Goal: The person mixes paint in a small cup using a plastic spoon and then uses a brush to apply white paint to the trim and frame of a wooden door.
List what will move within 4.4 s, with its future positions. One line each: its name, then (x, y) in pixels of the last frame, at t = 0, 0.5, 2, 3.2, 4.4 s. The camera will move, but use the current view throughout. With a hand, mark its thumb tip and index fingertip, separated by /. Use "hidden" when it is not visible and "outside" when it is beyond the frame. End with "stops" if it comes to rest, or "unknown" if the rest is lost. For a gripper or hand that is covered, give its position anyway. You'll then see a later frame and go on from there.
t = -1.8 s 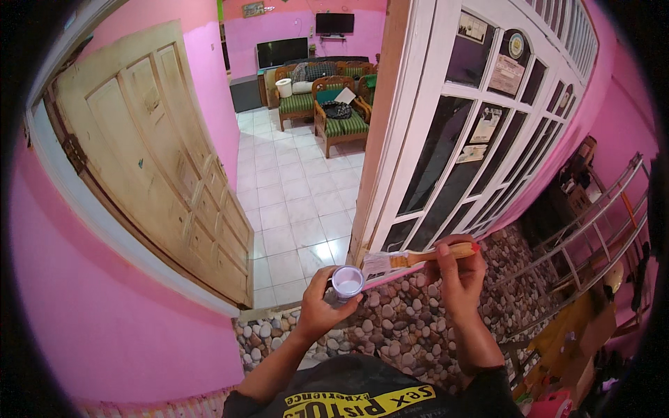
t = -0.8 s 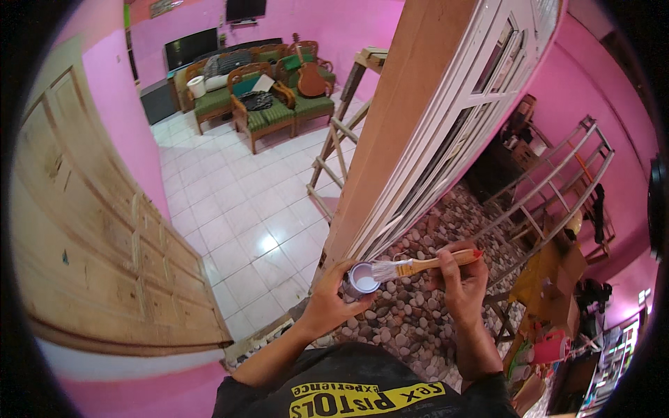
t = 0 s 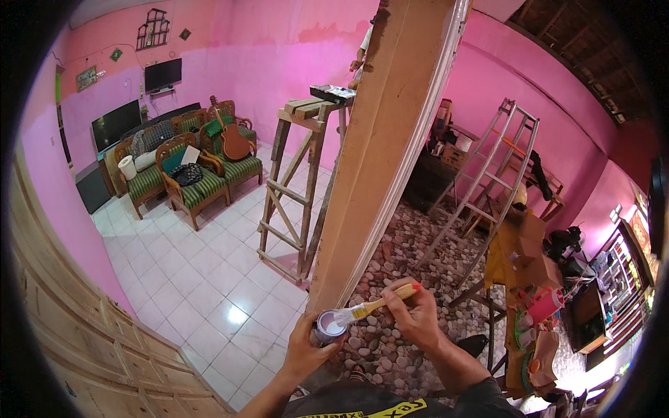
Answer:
small cup of white paint: (329, 326) (324, 338) (370, 331) (372, 311) (376, 302)
wooden-handled paintbrush: (373, 305) (398, 287) (413, 292) (401, 266) (479, 62)
left hand: (342, 341)/(326, 316) (336, 346)/(317, 326) (381, 335)/(360, 321) (388, 315)/(360, 303) (393, 297)/(369, 289)
right hand: (387, 295)/(385, 296) (418, 272)/(414, 271) (415, 286)/(412, 284) (406, 242)/(403, 248) (500, 61)/(483, 59)

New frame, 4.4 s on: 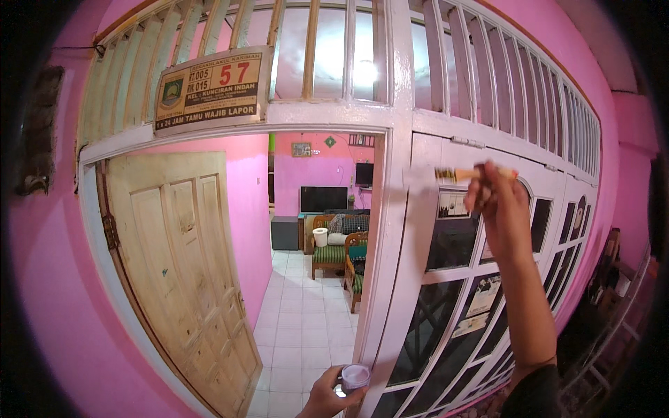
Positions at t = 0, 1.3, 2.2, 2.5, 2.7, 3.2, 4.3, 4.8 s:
small cup of white paint: (353, 379) (280, 364) (262, 360) (264, 359) (266, 358) (267, 365) (270, 364) (272, 367)
wooden-handled paintbrush: (463, 175) outside outside outside outside outside outside outside
left hand: (369, 388)/(358, 368) (292, 379)/(279, 364) (275, 372)/(263, 359) (276, 372)/(263, 359) (276, 373)/(264, 360) (279, 377)/(267, 365) (281, 379)/(268, 367) (285, 381)/(271, 368)
right hand: (493, 162)/(478, 169) outside outside outside outside outside outside outside

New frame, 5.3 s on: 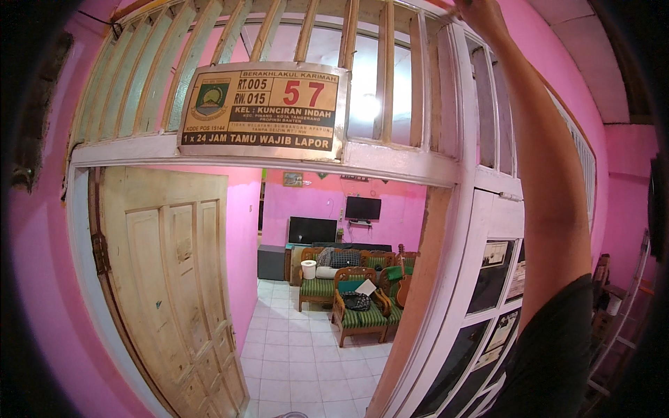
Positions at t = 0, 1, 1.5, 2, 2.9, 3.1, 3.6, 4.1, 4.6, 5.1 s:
small cup of white paint: (295, 415) (290, 417) outside outside outside outside outside outside outside outside
wooden-handled paintbrush: (452, 14) (424, 3) (472, 15) (520, 97) (396, 394) (393, 397) (396, 395) (402, 390) (407, 393) (456, 329)
left hand: outside/(291, 417) outside/(286, 417) outside outside outside/(359, 410) outside/(359, 411) unknown
right hand: outside/(464, 3) outside (483, 1)/(484, 11) (561, 110)/(545, 95) (401, 388)/(401, 388) (396, 390)/(397, 389) (401, 384)/(402, 387) (415, 373)/(411, 379) (424, 374)/(417, 383) (479, 314)/(468, 319)

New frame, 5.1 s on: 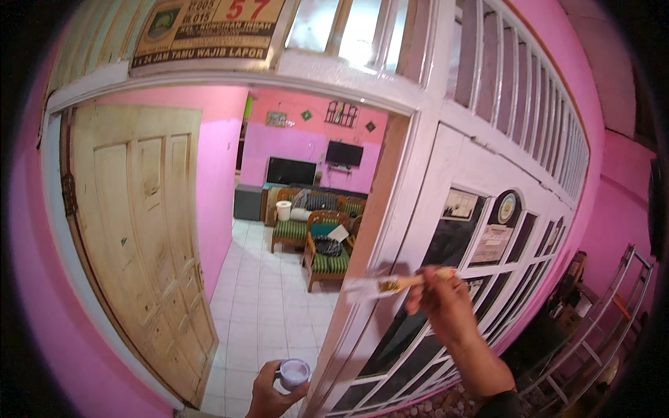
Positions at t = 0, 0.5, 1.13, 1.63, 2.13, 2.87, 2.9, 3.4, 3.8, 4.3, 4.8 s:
small cup of white paint: (294, 374) (287, 374) (261, 366) (255, 359) (248, 359) (249, 366) (249, 367) (256, 374) (260, 379) (262, 384) (265, 387)
wooden-handled paintbrush: (402, 282) (475, 29) outside outside outside outside outside outside (433, 6) (439, 14) (439, 32)
left hand: (306, 384)/(291, 363) (299, 385)/(286, 363) (275, 377)/(259, 357) (267, 371)/(252, 352) (261, 372)/(245, 353) (262, 380)/(247, 361) (263, 381)/(247, 362) (269, 387)/(253, 369) (273, 391)/(256, 372) (277, 395)/(260, 375) (279, 397)/(262, 377)
right hand: (430, 269)/(418, 273) (505, 23)/(494, 32) outside outside outside outside outside outside outside/(443, 2) (450, 1)/(447, 8) (452, 17)/(447, 28)

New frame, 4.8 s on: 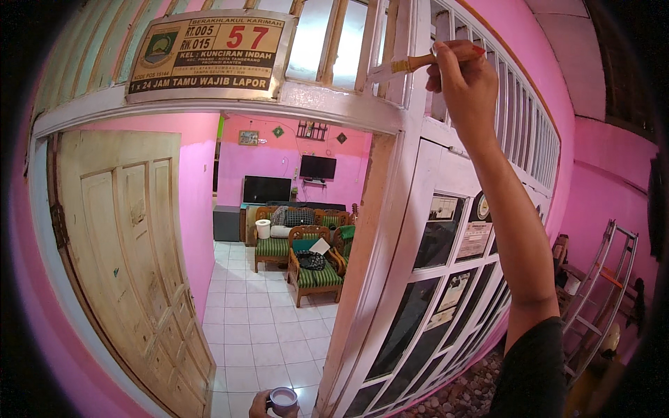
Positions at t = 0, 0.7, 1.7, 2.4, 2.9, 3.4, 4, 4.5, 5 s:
small cup of white paint: (282, 401) (283, 401) (282, 401) (285, 407) (308, 407) (347, 395) (362, 388) (369, 386) (360, 388)
wooden-handled paintbrush: (423, 61) (420, 43) (415, 49) (415, 45) (451, 174) (397, 356) (392, 364) (400, 354) (390, 363)
left hand: (298, 409)/(277, 392) (298, 410)/(278, 392) (298, 409)/(277, 392) (301, 412)/(280, 398) (326, 413)/(306, 396) (360, 404)/(338, 383) (374, 397)/(354, 376) (382, 395)/(358, 376) (376, 396)/(352, 379)
right hand: (436, 46)/(430, 56) (431, 30)/(428, 40) (435, 32)/(427, 45) (434, 32)/(427, 42) (493, 170)/(475, 169) (408, 344)/(405, 343) (394, 357)/(396, 358) (412, 336)/(406, 341) (410, 347)/(405, 354)

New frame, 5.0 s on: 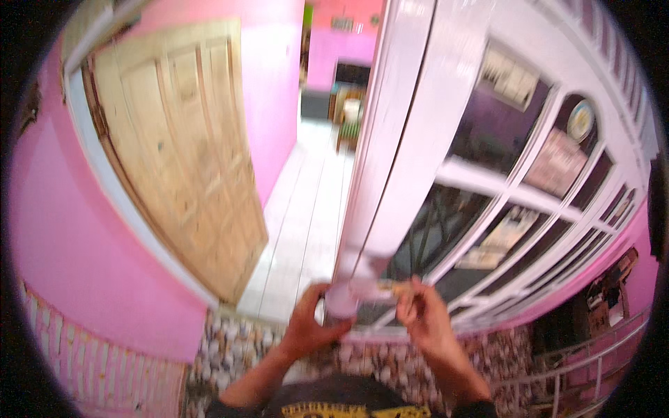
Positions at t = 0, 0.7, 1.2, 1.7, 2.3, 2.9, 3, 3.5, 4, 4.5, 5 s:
small cup of white paint: (339, 302) (312, 296) (297, 284) (289, 265) (290, 252) (284, 251) (284, 251) (284, 251) (281, 254) (279, 257) (278, 262)
wooden-handled paintbrush: (389, 287) outside hidden hidden hidden hidden hidden hidden hidden hidden hidden
left hand: (352, 320)/(335, 286) (328, 313)/(317, 283) (310, 304)/(300, 275) (295, 286)/(288, 260) (293, 275)/(286, 252) (287, 272)/(280, 250) (287, 272)/(280, 250) (287, 273)/(280, 252) (285, 275)/(277, 254) (284, 276)/(277, 254) (282, 281)/(276, 258)

